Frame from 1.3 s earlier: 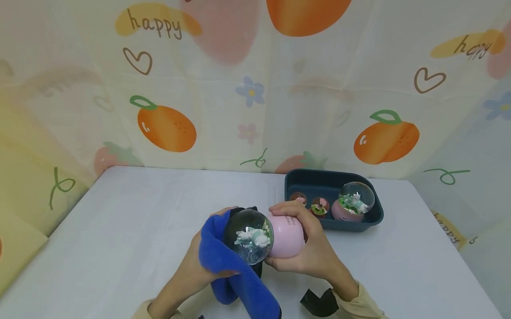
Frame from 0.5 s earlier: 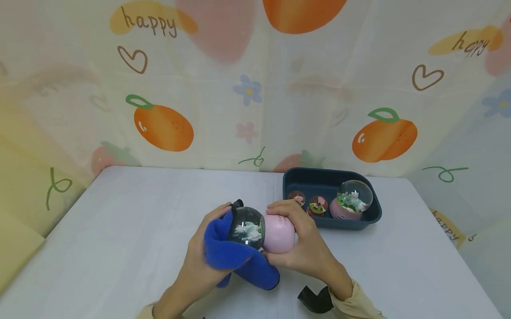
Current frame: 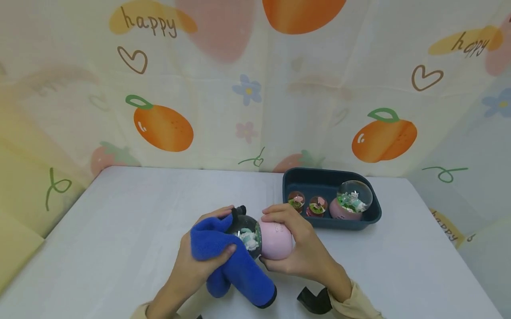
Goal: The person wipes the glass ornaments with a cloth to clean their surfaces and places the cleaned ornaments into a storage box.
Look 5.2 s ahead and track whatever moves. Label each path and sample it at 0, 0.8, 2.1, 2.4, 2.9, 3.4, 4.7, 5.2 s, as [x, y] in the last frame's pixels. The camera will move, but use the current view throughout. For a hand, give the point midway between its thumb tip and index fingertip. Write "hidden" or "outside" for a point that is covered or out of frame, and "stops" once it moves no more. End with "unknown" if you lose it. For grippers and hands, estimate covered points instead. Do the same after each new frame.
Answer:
blue cloth with dark edging: [232, 259] [225, 265] [220, 269] [219, 269] [223, 260] [221, 267] [224, 257] [223, 247]
right hand: [258, 238] [253, 249] [257, 245] [259, 243] [261, 235] [262, 234] [257, 236] [253, 236]

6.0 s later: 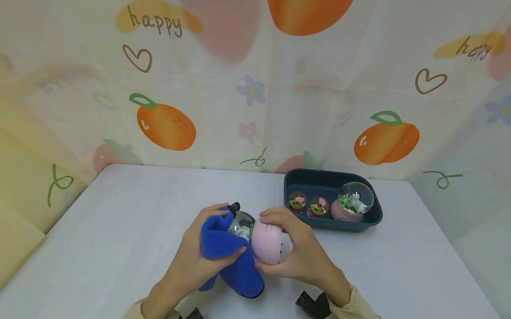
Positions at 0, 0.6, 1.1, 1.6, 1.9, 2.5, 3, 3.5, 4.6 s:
large glass snow globe with pink base: [255, 237] [253, 239] [253, 246] [253, 259] [255, 259] [255, 262] [257, 244] [260, 234] [265, 234]
blue cloth with dark edging: [228, 251] [229, 253] [223, 263] [220, 274] [219, 273] [211, 272] [222, 262] [227, 258] [228, 260]
left hand: [231, 229] [230, 226] [229, 228] [236, 242] [234, 239] [228, 245] [224, 227] [230, 233] [233, 237]
right hand: [253, 242] [252, 242] [253, 253] [249, 265] [254, 263] [262, 264] [262, 246] [266, 233] [271, 225]

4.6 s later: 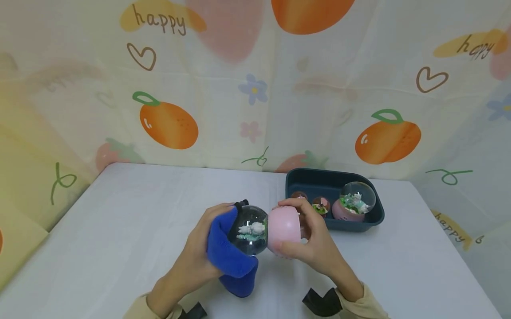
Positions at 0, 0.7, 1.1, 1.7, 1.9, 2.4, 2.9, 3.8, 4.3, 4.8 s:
large glass snow globe with pink base: [266, 230] [263, 227] [264, 226] [259, 230] [260, 232] [271, 220] [262, 234] [264, 231] [262, 236] [261, 236]
blue cloth with dark edging: [228, 256] [230, 257] [232, 261] [235, 273] [233, 269] [225, 248] [228, 263] [229, 260] [225, 259] [230, 257]
left hand: [234, 233] [234, 229] [239, 234] [242, 236] [239, 235] [220, 218] [233, 229] [229, 228] [226, 223] [233, 229]
right hand: [272, 221] [273, 223] [266, 223] [255, 233] [259, 228] [271, 219] [260, 230] [261, 227] [258, 232] [254, 234]

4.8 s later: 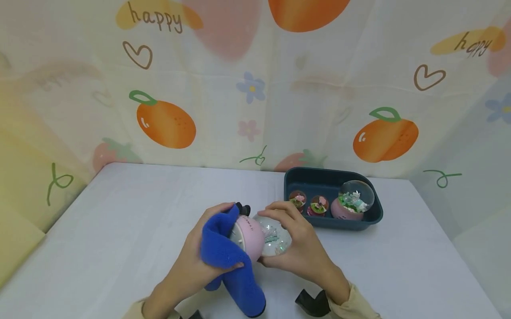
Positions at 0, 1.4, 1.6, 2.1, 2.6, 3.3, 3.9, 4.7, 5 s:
blue cloth with dark edging: [229, 259] [217, 256] [213, 251] [221, 253] [229, 255] [227, 259] [226, 250] [233, 250] [232, 250]
left hand: [232, 230] [216, 220] [210, 215] [221, 218] [229, 222] [235, 229] [225, 217] [236, 225] [233, 223]

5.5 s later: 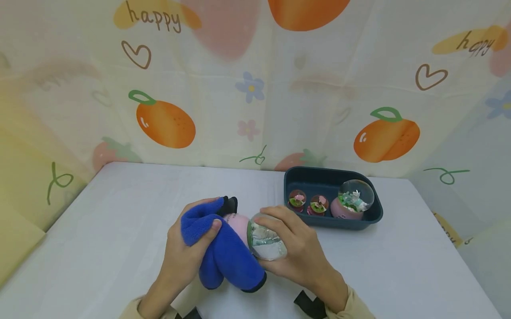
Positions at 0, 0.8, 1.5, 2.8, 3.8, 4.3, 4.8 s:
large glass snow globe with pink base: [253, 236] [256, 237] [255, 243] [259, 245] [265, 238] [266, 231] [262, 234]
blue cloth with dark edging: [222, 246] [226, 251] [223, 259] [219, 265] [220, 258] [221, 256] [217, 256]
left hand: [216, 211] [235, 231] [230, 230] [226, 236] unknown
right hand: [251, 238] [254, 237] [248, 245] [257, 242] [265, 234] [262, 228] [262, 227]

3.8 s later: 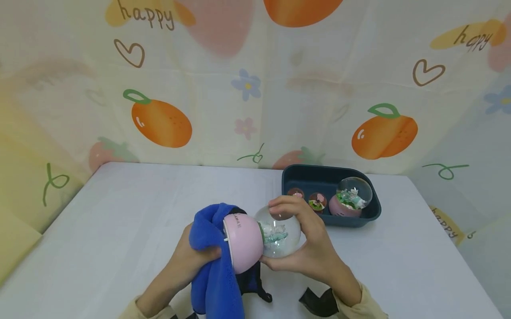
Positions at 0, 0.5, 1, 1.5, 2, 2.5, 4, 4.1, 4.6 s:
large glass snow globe with pink base: [262, 237] [263, 231] [260, 233] [262, 233] [260, 241] [264, 235] [317, 182] [318, 180] [318, 171]
blue cloth with dark edging: [218, 259] [218, 256] [214, 256] [214, 262] [212, 259] [218, 268] [228, 257] [230, 259] [230, 260]
right hand: [262, 233] [259, 227] [259, 227] [263, 235] [255, 237] [260, 231] [319, 183] [320, 179] [318, 168]

